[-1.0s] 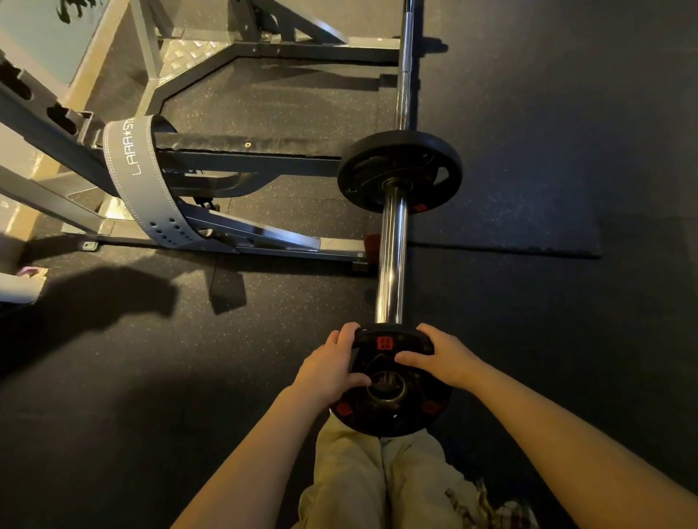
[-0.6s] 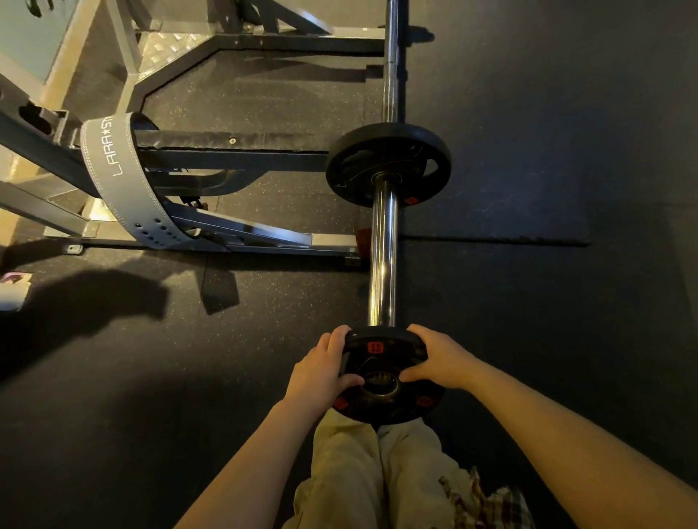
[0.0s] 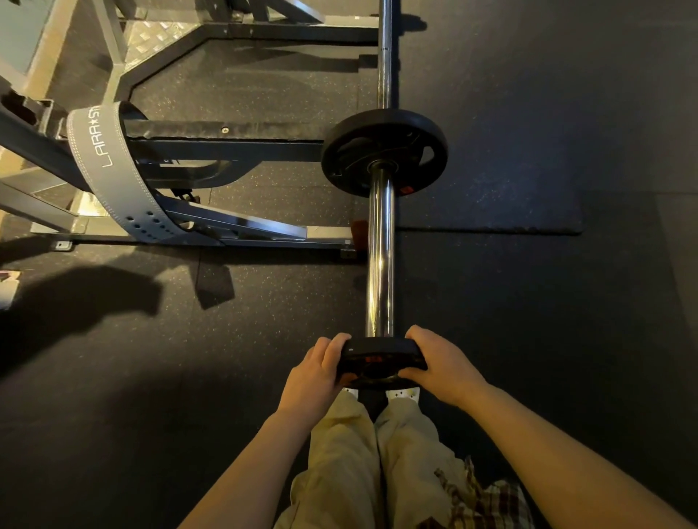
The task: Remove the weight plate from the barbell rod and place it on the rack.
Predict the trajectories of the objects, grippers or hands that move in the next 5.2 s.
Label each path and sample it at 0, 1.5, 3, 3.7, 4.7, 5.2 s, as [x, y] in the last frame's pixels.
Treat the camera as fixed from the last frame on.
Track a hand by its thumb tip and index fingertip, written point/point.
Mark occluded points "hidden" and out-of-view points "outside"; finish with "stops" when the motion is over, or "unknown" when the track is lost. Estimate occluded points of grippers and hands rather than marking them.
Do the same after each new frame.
small black weight plate: [380, 362] [374, 354] [383, 333] [374, 307] [369, 291] [381, 288]
left hand: [353, 374]/[348, 332] [332, 357]/[344, 347] [367, 333]/[372, 320] [355, 322]/[343, 288] [339, 316]/[322, 275] [367, 290]/[372, 268]
right hand: [400, 371]/[399, 350] [389, 359]/[386, 339] [396, 342]/[393, 326] [385, 306]/[377, 281] [356, 292]/[369, 272] [397, 297]/[399, 285]

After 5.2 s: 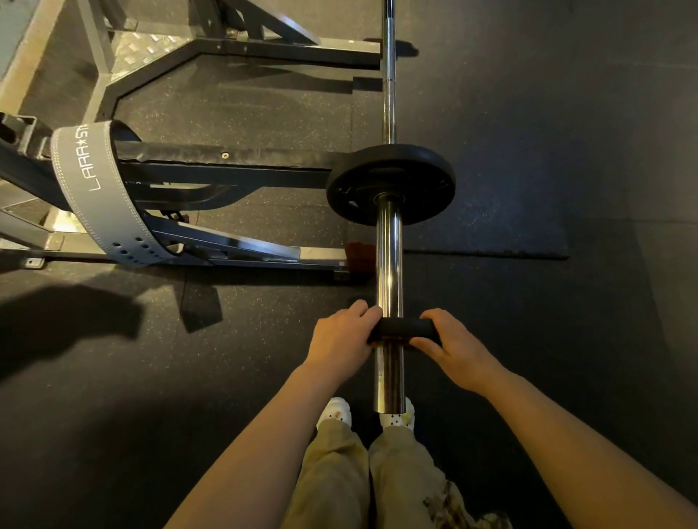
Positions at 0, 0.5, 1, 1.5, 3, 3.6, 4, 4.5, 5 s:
small black weight plate: [393, 329] [383, 329] [399, 325] [404, 329] [402, 290] [394, 292] [396, 275] [401, 197] [402, 191]
left hand: [378, 331]/[383, 308] [349, 340]/[350, 312] [377, 325]/[390, 289] [388, 340]/[396, 298] [367, 291]/[365, 267] [363, 274]/[352, 280] [368, 250]/[334, 254] [370, 123]/[344, 176] [372, 156]/[357, 178]
right hand: [410, 340]/[412, 326] [366, 333]/[383, 316] [415, 338]/[421, 321] [424, 344]/[424, 326] [442, 299]/[425, 300] [421, 284]/[422, 292] [429, 263]/[429, 279] [457, 178]/[414, 210] [455, 188]/[444, 216]

